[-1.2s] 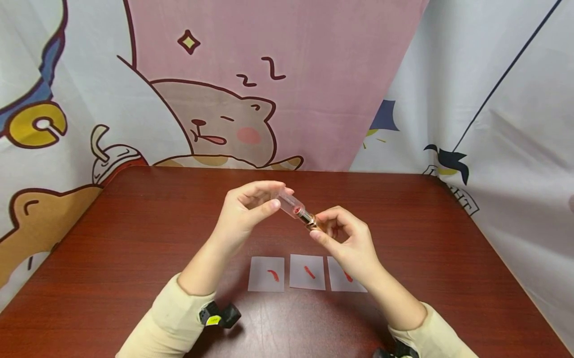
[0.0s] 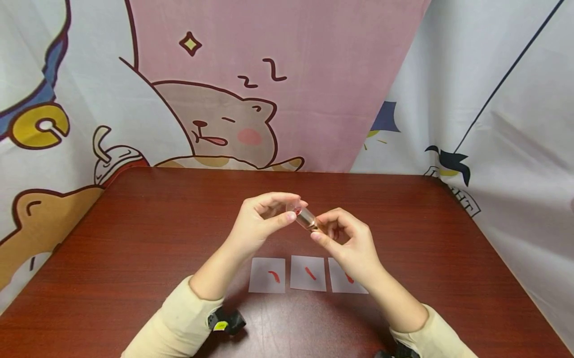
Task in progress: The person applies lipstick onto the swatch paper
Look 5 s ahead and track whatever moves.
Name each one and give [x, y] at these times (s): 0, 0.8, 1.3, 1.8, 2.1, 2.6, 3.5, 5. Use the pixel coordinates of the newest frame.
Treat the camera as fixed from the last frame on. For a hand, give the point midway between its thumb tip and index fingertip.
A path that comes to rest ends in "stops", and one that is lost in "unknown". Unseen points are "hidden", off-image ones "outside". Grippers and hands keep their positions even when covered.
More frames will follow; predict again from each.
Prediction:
clear pink lipstick cap: [303, 216] [305, 215] [316, 213] [334, 214] [347, 215] [363, 223] [375, 233] hidden
gold lipstick tube: [310, 224] [312, 223] [321, 222] [336, 224] [348, 227] [361, 237] [371, 245] hidden
left hand: [305, 208] [308, 207] [319, 207] [340, 209] [355, 213] [371, 223] [383, 233] unknown
right hand: [321, 231] [321, 230] [330, 227] [344, 229] [355, 232] [367, 241] [377, 249] unknown

